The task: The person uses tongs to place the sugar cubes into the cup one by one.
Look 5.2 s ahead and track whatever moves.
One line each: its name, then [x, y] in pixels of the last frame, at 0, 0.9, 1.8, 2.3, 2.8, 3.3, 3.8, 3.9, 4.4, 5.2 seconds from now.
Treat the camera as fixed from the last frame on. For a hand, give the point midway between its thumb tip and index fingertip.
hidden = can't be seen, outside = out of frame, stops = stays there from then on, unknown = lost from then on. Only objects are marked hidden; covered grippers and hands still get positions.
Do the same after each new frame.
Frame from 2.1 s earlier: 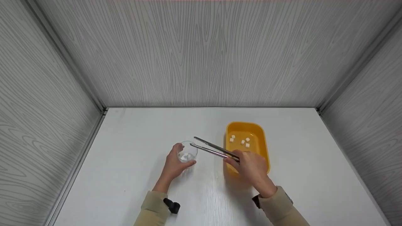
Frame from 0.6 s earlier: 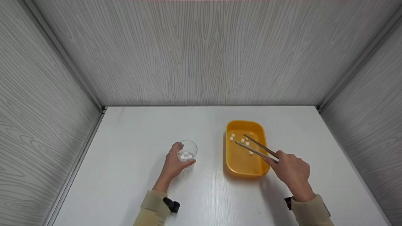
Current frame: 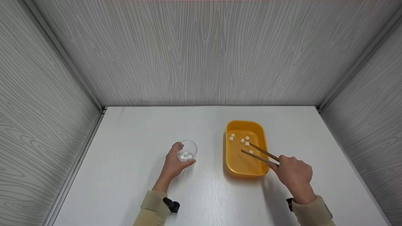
metal tongs: [263, 156] [265, 161] [265, 161] [265, 160] [263, 156] [260, 152] [249, 150] [245, 150] [224, 153] [212, 155]
white sugar cube: [251, 152] [251, 152] [249, 154] [248, 151] [243, 145] [239, 139] [226, 138] [222, 138] [200, 142] [188, 146]
right hand: [271, 165] [271, 170] [271, 169] [272, 168] [268, 162] [265, 159] [254, 157] [250, 157] [232, 159] [221, 161]

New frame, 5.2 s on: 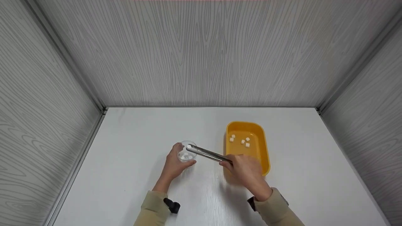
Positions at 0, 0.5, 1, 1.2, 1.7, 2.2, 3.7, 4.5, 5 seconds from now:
metal tongs: [213, 156] [221, 151] [241, 150] [248, 149] [257, 148] [260, 153] [261, 155] [261, 153] [257, 149]
white sugar cube: [247, 145] [247, 145] [247, 145] [247, 145] [247, 145] [247, 145] [246, 146] [245, 142] [240, 137]
right hand: [221, 162] [229, 157] [247, 156] [254, 156] [263, 155] [267, 162] [267, 163] [267, 163] [264, 159]

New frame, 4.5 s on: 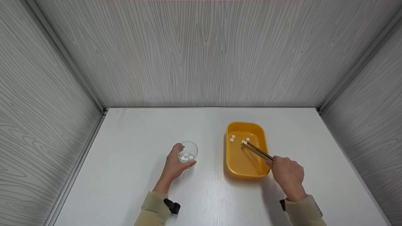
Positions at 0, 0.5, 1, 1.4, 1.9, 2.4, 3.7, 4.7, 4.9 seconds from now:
metal tongs: [261, 153] [257, 150] [250, 149] [237, 152] [220, 156] [212, 156] [243, 146] [257, 149] [258, 150]
white sugar cube: [245, 143] [240, 138] [231, 136] [216, 140] [197, 145] [190, 145] hidden hidden hidden
right hand: [267, 163] [264, 159] [257, 157] [246, 160] [230, 163] [222, 163] [249, 153] [263, 156] [264, 157]

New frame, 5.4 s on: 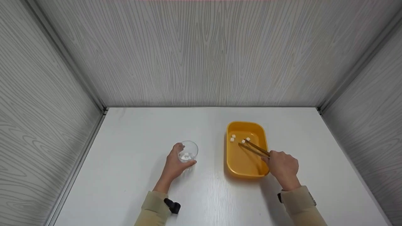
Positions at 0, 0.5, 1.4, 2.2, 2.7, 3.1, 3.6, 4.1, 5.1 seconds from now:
metal tongs: [258, 151] [259, 151] [259, 150] [259, 150] [255, 147] [244, 148] [227, 151] [215, 154] [241, 148]
white sugar cube: [243, 141] [243, 141] [244, 141] [243, 139] [237, 136] [224, 135] [205, 139] [194, 144] hidden
right hand: [263, 158] [264, 159] [264, 158] [265, 157] [262, 156] [251, 156] [235, 158] [225, 159] [247, 155]

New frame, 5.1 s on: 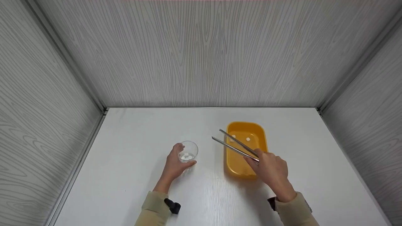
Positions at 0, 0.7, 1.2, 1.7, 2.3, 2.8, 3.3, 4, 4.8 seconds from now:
metal tongs: [241, 148] [254, 147] [251, 149] [249, 148] [248, 148] [248, 148] [248, 148] [252, 147] [250, 145]
white sugar cube: [232, 140] [232, 140] [232, 140] [232, 140] [232, 140] [232, 140] [232, 139] [234, 136] [230, 132]
right hand: [247, 155] [259, 153] stops

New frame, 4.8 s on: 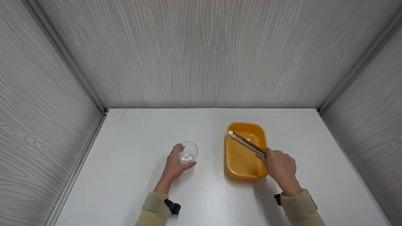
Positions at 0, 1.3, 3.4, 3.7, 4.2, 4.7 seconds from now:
metal tongs: [251, 146] [221, 154] [253, 147] [253, 146] [251, 144] [250, 143]
white sugar cube: [231, 132] [198, 143] hidden hidden hidden hidden
right hand: [257, 153] [230, 160] [260, 155] [260, 155] [258, 153] [256, 151]

